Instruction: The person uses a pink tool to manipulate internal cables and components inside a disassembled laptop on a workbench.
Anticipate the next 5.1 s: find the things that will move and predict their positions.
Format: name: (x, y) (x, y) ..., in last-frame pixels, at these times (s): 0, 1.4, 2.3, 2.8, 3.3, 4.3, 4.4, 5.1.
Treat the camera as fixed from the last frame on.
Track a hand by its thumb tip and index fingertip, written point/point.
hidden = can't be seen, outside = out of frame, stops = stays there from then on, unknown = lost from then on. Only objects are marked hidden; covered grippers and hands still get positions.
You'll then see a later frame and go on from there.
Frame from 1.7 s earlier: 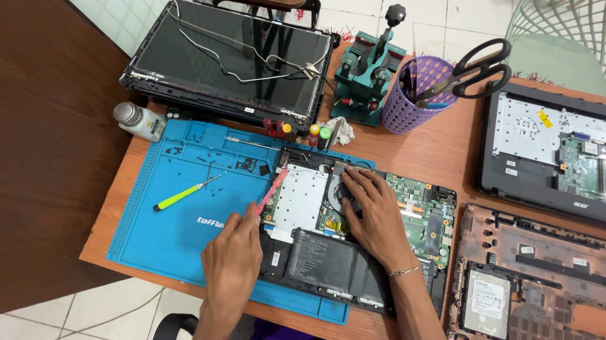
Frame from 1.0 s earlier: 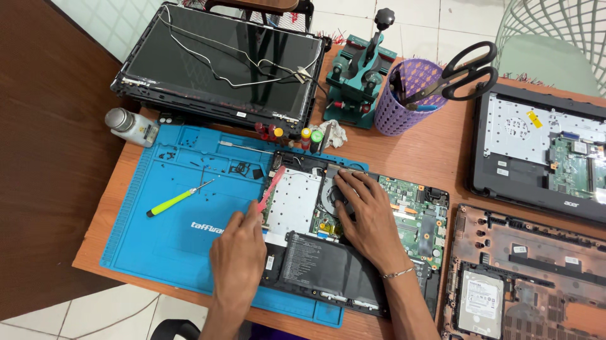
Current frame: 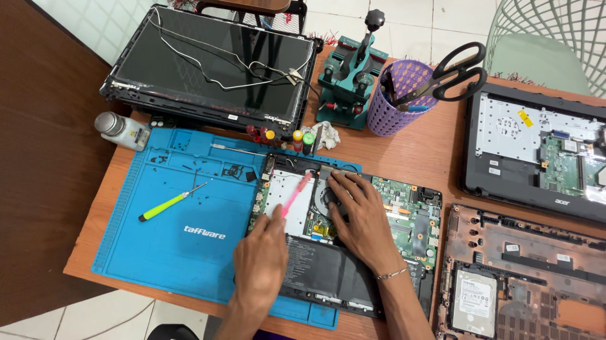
pink toothbrush: (294, 196) (253, 205) (250, 205) (247, 214) (262, 212) (254, 218) (250, 228) (248, 233)
left hand: (280, 226)/(277, 207) (240, 236)/(238, 219) (238, 234)/(234, 220) (233, 244)/(230, 229) (247, 240)/(246, 223) (241, 247)/(238, 231) (237, 255)/(233, 240) (232, 261)/(230, 242)

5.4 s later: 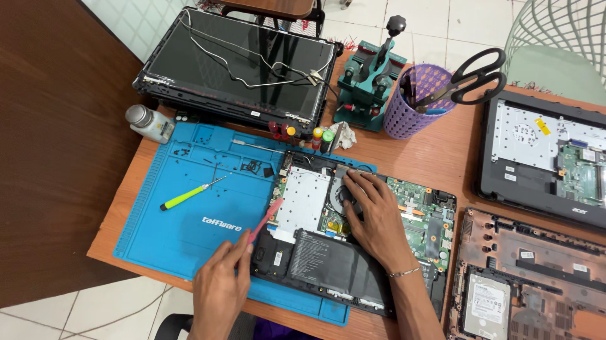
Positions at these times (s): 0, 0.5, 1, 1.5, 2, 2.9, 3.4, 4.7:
pink toothbrush: (263, 222) (261, 219) (258, 221) (267, 197) (268, 199) (286, 183) (310, 195) (277, 238)
left hand: (247, 248)/(245, 231) (247, 249)/(244, 231) (245, 251)/(242, 234) (257, 224)/(255, 210) (256, 226)/(254, 210) (271, 207)/(271, 190) (293, 216)/(294, 200) (257, 264)/(259, 242)
right hand: (346, 203)/(346, 178) (344, 206)/(346, 177) (334, 214)/(341, 182) (330, 222)/(336, 187) (330, 222)/(336, 187) (328, 222)/(337, 185) (328, 222)/(337, 185) (306, 259)/(309, 219)

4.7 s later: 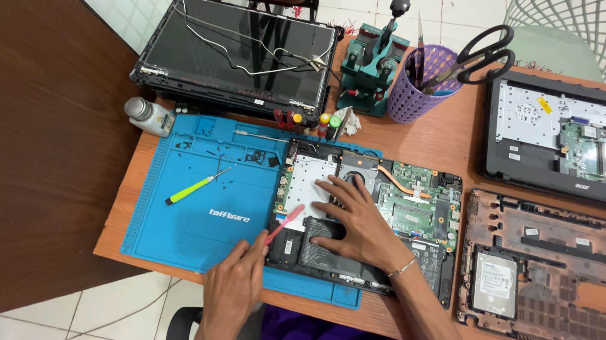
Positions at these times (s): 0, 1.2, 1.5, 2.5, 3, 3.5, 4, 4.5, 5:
pink toothbrush: (281, 226) (283, 243) (274, 238) (268, 228) (268, 230) (267, 225) (258, 228) (260, 217) (259, 232)
left hand: (263, 253)/(263, 231) (268, 272)/(266, 248) (261, 269)/(257, 247) (254, 258)/(250, 240) (254, 256)/(252, 238) (253, 252)/(250, 235) (245, 258)/(241, 240) (251, 248)/(245, 231) (248, 264)/(244, 248)

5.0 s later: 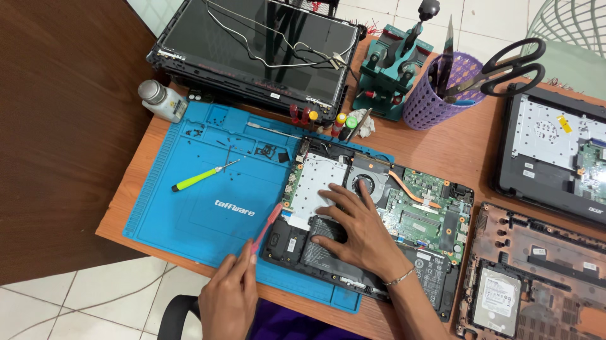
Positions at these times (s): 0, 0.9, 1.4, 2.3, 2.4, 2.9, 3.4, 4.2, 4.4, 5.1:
pink toothbrush: (265, 229) (264, 201) (261, 197) (261, 208) (261, 207) (258, 208) (266, 202) (260, 216) (262, 212) (256, 226)
left hand: (252, 260)/(249, 243) (254, 222)/(255, 211) (248, 214)/(250, 205) (245, 226)/(249, 213) (248, 226)/(250, 213) (241, 226)/(245, 211) (249, 221)/(253, 203) (236, 235)/(242, 216) (240, 233)/(246, 211) (227, 246)/(236, 224)
right hand: (314, 242)/(317, 216) (311, 241)/(315, 214) (300, 234)/(302, 192) (295, 234)/(301, 194) stops

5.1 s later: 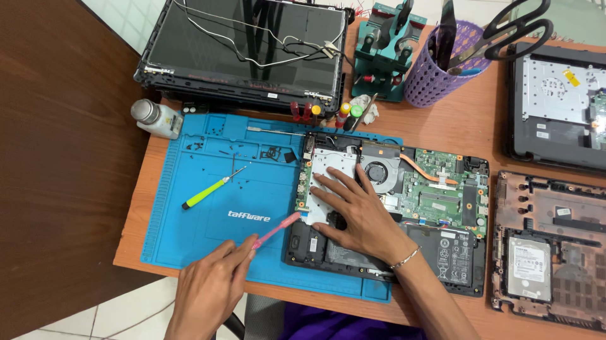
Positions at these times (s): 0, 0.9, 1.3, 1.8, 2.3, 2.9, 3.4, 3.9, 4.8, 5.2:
pink toothbrush: (273, 231) (274, 228) (270, 230) (278, 237) (277, 230) (276, 221) (280, 218) (285, 215) (285, 198) (281, 183)
left hand: (248, 256)/(253, 233) (252, 246)/(256, 226) (244, 252)/(247, 233) (248, 261)/(255, 238) (252, 252)/(257, 230) (254, 242)/(258, 220) (255, 242)/(261, 219) (261, 238)/(266, 217) (265, 221)/(268, 202) (262, 210)/(264, 189)

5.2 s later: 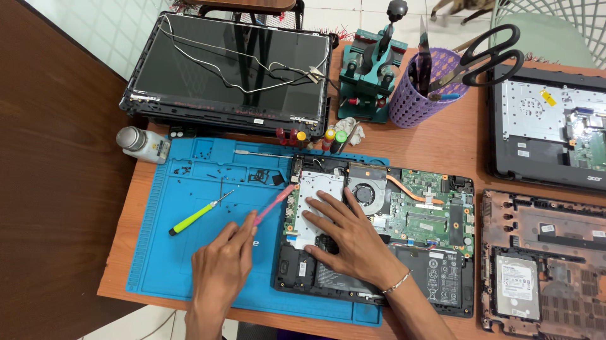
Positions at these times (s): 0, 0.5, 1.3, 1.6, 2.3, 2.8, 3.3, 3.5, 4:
pink toothbrush: (270, 206) (272, 202) (270, 200) (270, 208) (274, 202) (274, 206) (276, 200) (277, 201) (282, 199)
left hand: (251, 234)/(253, 212) (255, 230)/(253, 212) (250, 232)/(247, 209) (253, 237)/(250, 215) (257, 229)/(254, 212) (257, 233)/(253, 215) (261, 229)/(256, 212) stops

